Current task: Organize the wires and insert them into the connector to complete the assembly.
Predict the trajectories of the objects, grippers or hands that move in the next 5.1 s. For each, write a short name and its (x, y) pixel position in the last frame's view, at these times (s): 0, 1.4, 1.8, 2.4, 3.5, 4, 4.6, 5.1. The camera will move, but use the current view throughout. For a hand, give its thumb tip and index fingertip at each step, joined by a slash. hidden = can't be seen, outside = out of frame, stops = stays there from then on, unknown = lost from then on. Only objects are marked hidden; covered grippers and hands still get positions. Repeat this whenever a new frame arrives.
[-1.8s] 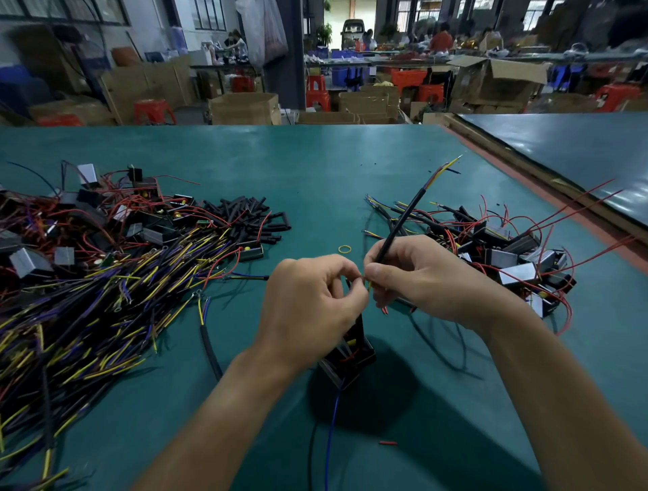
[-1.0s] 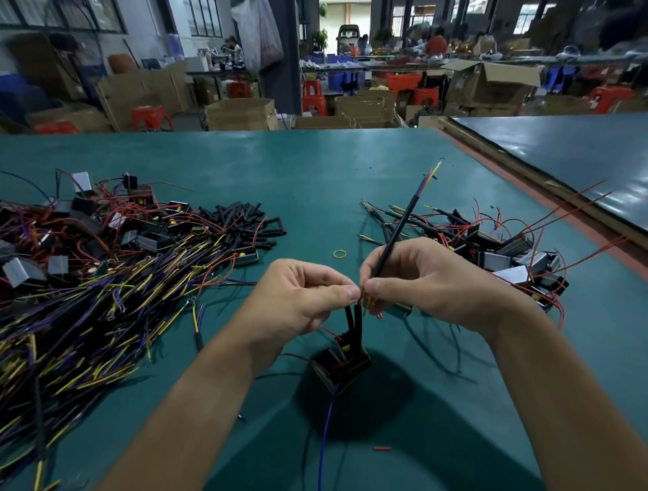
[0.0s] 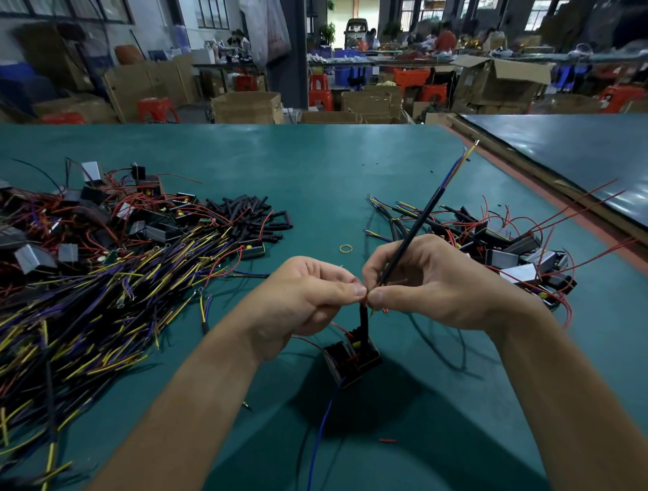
wire harness with black sleeved cable and modules: (364, 299) (380, 289) (382, 285) (383, 290) (385, 289) (379, 284) stops
left hand: (369, 291)/(365, 303) (381, 284)/(382, 302) (383, 288)/(383, 303) (374, 296)/(382, 294) (383, 296)/(363, 285) (374, 280)/(368, 281) (373, 284)/(365, 277) (371, 276)/(369, 283)
right hand: (364, 298)/(369, 296) (377, 271)/(381, 279) (375, 275)/(379, 285) (380, 267)/(384, 272) (389, 264)/(388, 264) (385, 260)/(379, 262) (384, 259)/(378, 265) (380, 260)/(376, 269)

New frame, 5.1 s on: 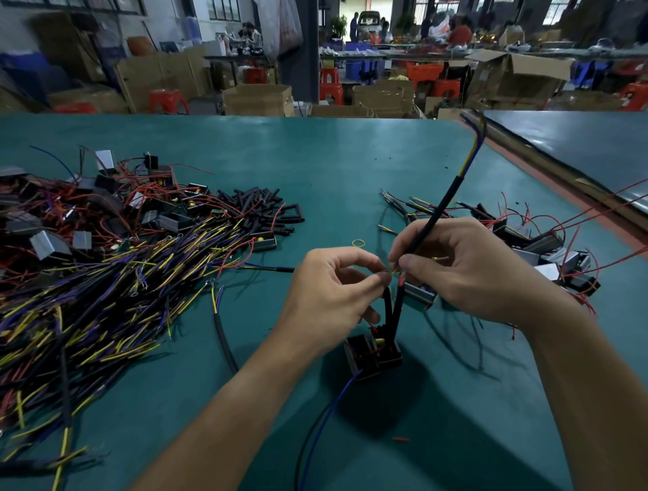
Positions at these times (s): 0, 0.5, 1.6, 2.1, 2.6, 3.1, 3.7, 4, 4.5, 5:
wire harness with black sleeved cable and modules: (399, 281) (403, 283) (400, 287) (400, 287) (399, 287) (397, 287) (391, 287) (385, 288) (388, 288) (396, 299)
left hand: (388, 272)/(387, 279) (394, 286)/(381, 278) (386, 282)/(394, 290) (390, 281)/(394, 289) (387, 279)/(393, 288) (389, 287)/(397, 291) (398, 289)/(405, 292) (391, 269)/(399, 285) (393, 277)/(396, 289) (398, 286)/(391, 294)
right hand: (399, 256)/(395, 265) (401, 256)/(395, 264) (396, 265)/(391, 272) (396, 276)/(396, 282) (397, 275)/(396, 284) (392, 275)/(391, 282) (397, 271)/(390, 271) (390, 272)/(385, 275) (387, 272)/(390, 282) (389, 281)/(400, 293)

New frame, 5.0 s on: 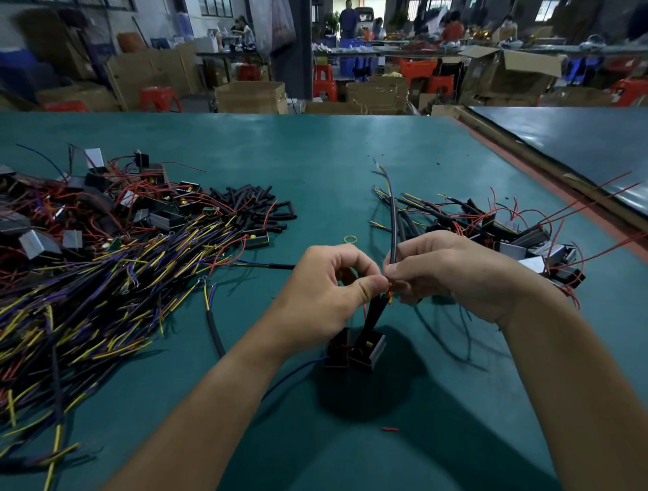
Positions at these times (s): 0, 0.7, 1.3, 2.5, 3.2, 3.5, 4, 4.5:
wire harness with black sleeved cable and modules: (386, 292) (388, 290) (379, 285) (377, 286) (386, 283) (383, 284) (379, 283) (378, 280)
left hand: (387, 279)/(381, 287) (388, 283)/(382, 298) (378, 277)/(365, 284) (376, 283)/(381, 285) (380, 276)/(378, 282) (380, 278)/(376, 279) (377, 276)/(374, 277) (374, 271)/(373, 275)
right hand: (379, 274)/(389, 286) (382, 279)/(384, 286) (373, 271)/(380, 283) (374, 268)/(382, 278) (381, 262)/(383, 274) (379, 262)/(379, 273) (376, 261)/(377, 274) (377, 257)/(376, 262)

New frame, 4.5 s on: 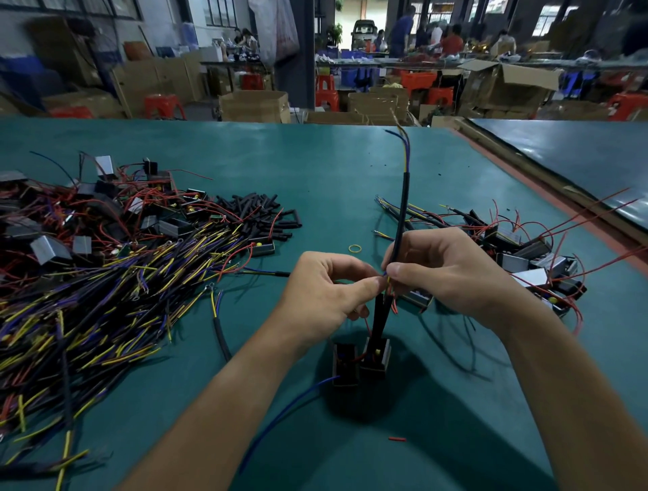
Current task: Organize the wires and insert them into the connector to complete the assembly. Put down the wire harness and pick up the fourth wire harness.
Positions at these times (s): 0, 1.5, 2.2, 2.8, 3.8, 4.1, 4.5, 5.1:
wire harness with black sleeved cable and modules: (387, 291) (490, 189) (521, 215) stops
left hand: (382, 281)/(381, 285) (362, 279)/(350, 268) (324, 273)/(326, 274) (282, 238)/(265, 227) (247, 262)/(250, 251) (270, 250)/(261, 233) (191, 198)/(159, 177) (125, 220)/(118, 215)
right hand: (385, 268)/(385, 273) (513, 171)/(498, 177) (361, 275)/(362, 267) (391, 275)/(395, 259) (349, 299)/(352, 301) (343, 294)/(358, 303) (344, 304)/(355, 307) (345, 305)/(353, 312)

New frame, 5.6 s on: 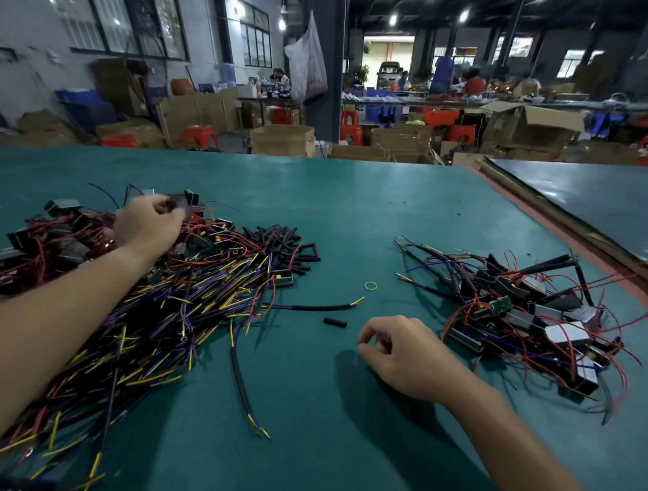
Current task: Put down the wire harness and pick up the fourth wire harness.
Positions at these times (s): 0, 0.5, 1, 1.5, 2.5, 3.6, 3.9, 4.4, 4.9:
small black module with red wires: (178, 206) (267, 147) (321, 318) (295, 333) hidden (289, 313) (311, 311) (315, 303) (315, 297)
small black module with red wires: hidden hidden (214, 259) (219, 254) (310, 325) (389, 378) (375, 386) (389, 379) (394, 358)
black and silver module with red wires: hidden hidden hidden hidden hidden (262, 281) (280, 281) (324, 324) (330, 304)
black and silver module with red wires: hidden hidden hidden hidden hidden hidden hidden (369, 337) (387, 312)
left hand: (181, 206)/(178, 208) (266, 143)/(271, 141) (322, 313)/(324, 299) (227, 264)/(232, 253) (312, 333)/(315, 313) (252, 286)/(253, 268) (270, 292)/(276, 272) (319, 322)/(323, 297) (297, 316)/(301, 272)
right hand: (360, 345)/(366, 353) (362, 336)/(368, 347) (358, 336)/(363, 344) (358, 341)/(363, 351) (346, 318)/(329, 331) (381, 304)/(374, 323) (347, 330)/(351, 327) (365, 331)/(380, 342) (391, 296)/(400, 314)

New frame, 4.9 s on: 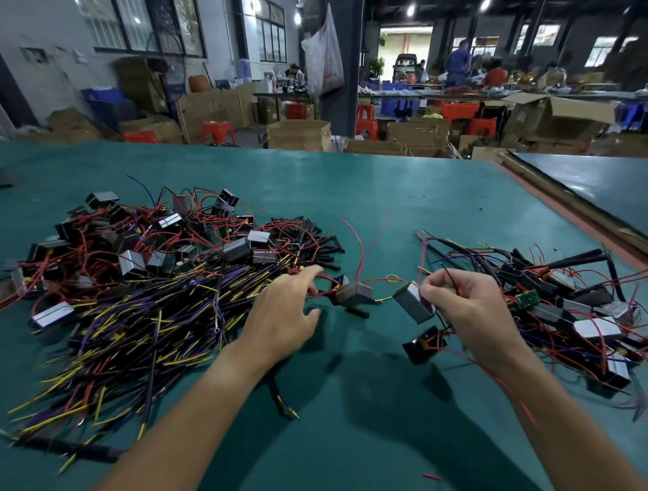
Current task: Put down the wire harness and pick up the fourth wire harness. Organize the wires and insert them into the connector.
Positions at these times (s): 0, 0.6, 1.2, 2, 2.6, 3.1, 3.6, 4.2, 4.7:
small black module with red wires: (339, 288) (346, 303) (346, 303) (365, 313) (415, 348) (415, 350) (415, 352) (415, 352) hidden
small black module with red wires: (423, 345) (445, 353) (440, 363) (482, 306) hidden hidden hidden hidden hidden
black and silver module with red wires: (354, 295) (367, 312) (355, 331) (384, 350) (433, 389) (421, 392) (388, 401) (379, 392) (369, 403)
black and silver module with red wires: (413, 302) (424, 316) (414, 344) (493, 270) (483, 299) (472, 330) stops
left hand: (322, 305)/(326, 263) (334, 292)/(334, 268) (290, 283)/(301, 251) (326, 295)/(329, 289) (340, 312)/(357, 275) (333, 305)/(342, 260) (325, 297)/(328, 277) (329, 278)/(322, 272) (346, 280)/(352, 283)
right hand: (417, 287)/(426, 304) (433, 298)/(443, 315) (404, 331)/(434, 333) (513, 243)/(512, 253) (413, 285)/(403, 277) (386, 318)/(382, 326) (454, 303)/(444, 301) (441, 290)/(434, 294) (365, 325)/(366, 344)

